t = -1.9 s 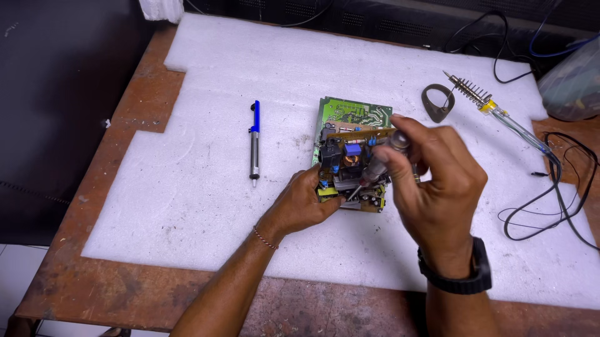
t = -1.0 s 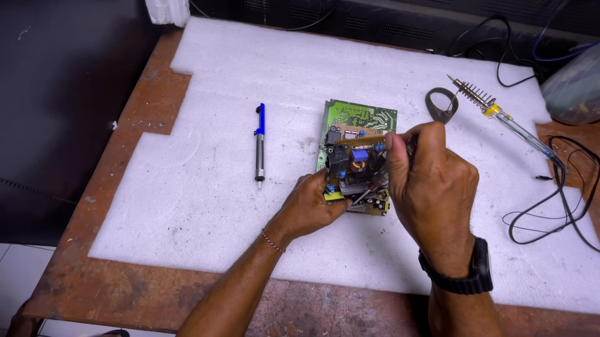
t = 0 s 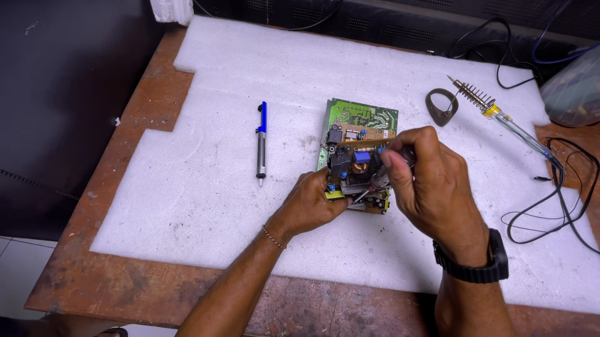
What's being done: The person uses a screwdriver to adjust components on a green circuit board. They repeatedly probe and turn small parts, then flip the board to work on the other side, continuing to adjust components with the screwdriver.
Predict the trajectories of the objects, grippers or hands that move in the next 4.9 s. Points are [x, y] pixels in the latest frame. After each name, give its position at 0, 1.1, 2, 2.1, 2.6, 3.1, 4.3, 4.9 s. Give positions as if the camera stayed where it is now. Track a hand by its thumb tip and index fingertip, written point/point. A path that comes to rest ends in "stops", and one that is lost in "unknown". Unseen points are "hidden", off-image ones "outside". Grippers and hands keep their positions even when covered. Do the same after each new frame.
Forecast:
clear-handled screwdriver with red collar: [379, 179] [382, 227] [401, 160] [400, 160] [392, 162] [398, 166] [417, 177] [394, 172]
left hand: [350, 200]/[355, 175] [349, 199]/[349, 177] [348, 197]/[349, 180] [348, 198]/[348, 181] [348, 198]/[347, 180] [348, 198]/[349, 178] [355, 185]/[363, 168] [353, 180]/[360, 165]
right hand: [391, 155]/[400, 148] [309, 303]/[282, 304] [403, 162]/[414, 147] [404, 160]/[413, 146] [400, 157]/[405, 145] [396, 155]/[402, 104] [386, 165]/[389, 143] [396, 167]/[383, 141]

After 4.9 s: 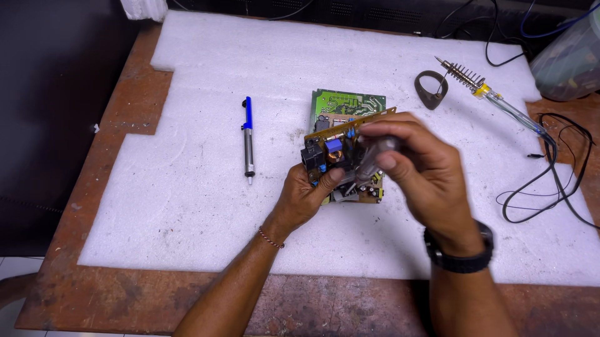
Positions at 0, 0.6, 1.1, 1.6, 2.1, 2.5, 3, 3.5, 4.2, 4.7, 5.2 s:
brown power supply circuit board: [345, 153] [343, 149] [339, 147] [343, 151] [344, 151] [341, 150] [340, 148] [334, 144] [338, 147] [350, 153] [350, 151]
clear-handled screwdriver with red collar: [366, 168] [414, 151] [425, 195] [463, 189] [438, 154] stops
black and yellow screwdriver: [406, 164] [406, 164] [406, 164] [406, 164] [406, 164] [403, 171] [453, 153] [414, 173] [365, 191] [362, 191] [367, 193]
left hand: [341, 172]/[348, 156] [335, 165]/[343, 154] [330, 160]/[340, 149] [335, 166]/[343, 154] [335, 164]/[344, 153] [333, 164]/[341, 158] [331, 161]/[339, 147] [326, 149]/[333, 148] [334, 162]/[342, 160] [342, 173]/[348, 163] [340, 171]/[347, 161]
right hand: [381, 156]/[367, 130] [439, 124]/[460, 101] [371, 189]/[366, 175] [389, 187]/[393, 179] [414, 177]/[402, 165] [408, 187]/[423, 188] [466, 172]/[467, 167] [423, 187]/[427, 189] [351, 193]/[356, 190] stops

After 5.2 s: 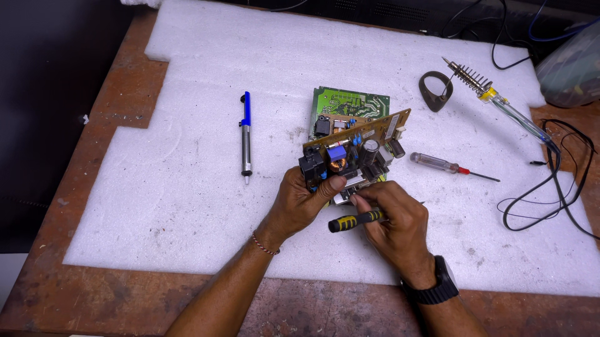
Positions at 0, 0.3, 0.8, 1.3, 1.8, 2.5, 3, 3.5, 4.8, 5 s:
brown power supply circuit board: [352, 154] [355, 158] [365, 157] [363, 148] [369, 151] [363, 144] [365, 143] [364, 147] [363, 155] [363, 154]
black and yellow screwdriver: [381, 214] [377, 216] [388, 217] [392, 214] [386, 215] [519, 196] [445, 183] [465, 186] [465, 205] [482, 203]
left hand: [342, 175]/[350, 165] [345, 176]/[349, 165] [338, 177]/[345, 160] [331, 165]/[347, 155] [341, 174]/[351, 171] [350, 191]/[349, 167] [356, 189]/[353, 165] [358, 195]/[354, 168] stops
right hand: [354, 194]/[356, 197] [352, 194]/[354, 198] [358, 200]/[361, 199] [361, 194]/[366, 193] [358, 193]/[364, 190] [475, 188]/[449, 178] [408, 175]/[393, 179] [422, 181]/[405, 186] [400, 193]/[394, 196] [404, 191]/[399, 195]

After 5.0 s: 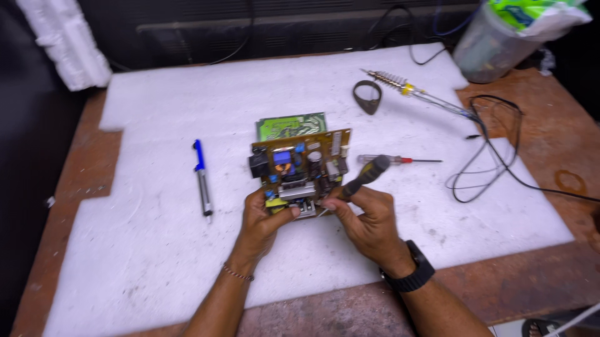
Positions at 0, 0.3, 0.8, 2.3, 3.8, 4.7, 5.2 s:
black and yellow screwdriver: [346, 191] [345, 191] [343, 194] [372, 187] [337, 198] [329, 206] [322, 211]
right hand: [328, 195]/[327, 200] [328, 201]/[327, 203] [325, 197]/[323, 201] [345, 195]/[345, 198] [336, 194]/[323, 206] [315, 210]/[316, 203] [321, 212]/[316, 203]

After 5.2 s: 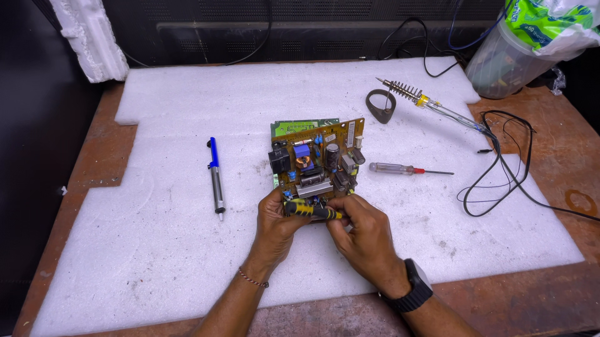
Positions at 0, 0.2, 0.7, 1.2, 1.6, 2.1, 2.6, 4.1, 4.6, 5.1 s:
black and yellow screwdriver: [337, 215] [337, 207] [376, 190] [379, 198] [374, 197] [372, 199] [374, 199] [351, 221] [353, 226] [350, 235]
left hand: [317, 213]/[309, 189] [314, 210]/[307, 194] [319, 211]/[309, 187] [318, 210]/[308, 187] [314, 210]/[307, 186] [316, 211]/[307, 187] [316, 210]/[307, 187] [315, 214]/[307, 194] [312, 209]/[305, 188] [311, 198]/[304, 178]
right hand: [336, 216]/[331, 207] [332, 214]/[329, 204] [364, 204]/[361, 199] [364, 200]/[369, 198] [360, 201]/[362, 198] [358, 203]/[362, 200] [359, 204]/[364, 200] [343, 210]/[332, 205] [342, 210]/[333, 205] [333, 213]/[328, 206]

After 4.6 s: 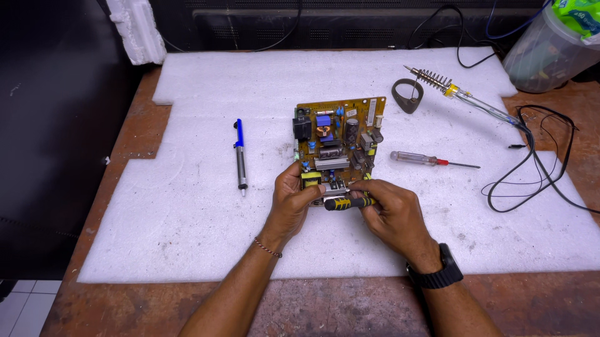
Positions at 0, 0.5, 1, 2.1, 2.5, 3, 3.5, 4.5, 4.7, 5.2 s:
clear-handled screwdriver with red collar: hidden hidden hidden [413, 157] [466, 129] [353, 147] [349, 150] stops
left hand: [330, 188]/[324, 167] [330, 178]/[324, 158] [327, 178]/[320, 157] [319, 176]/[303, 164] [328, 187]/[320, 162] [333, 190]/[323, 160] stops
right hand: [360, 191]/[351, 186] [351, 195]/[346, 188] [351, 195]/[349, 189] [413, 166]/[398, 154] [505, 106]/[542, 66] [365, 127]/[373, 95] [361, 129]/[366, 97] [361, 130]/[370, 96] [362, 130]/[368, 96] [347, 135]/[361, 93]

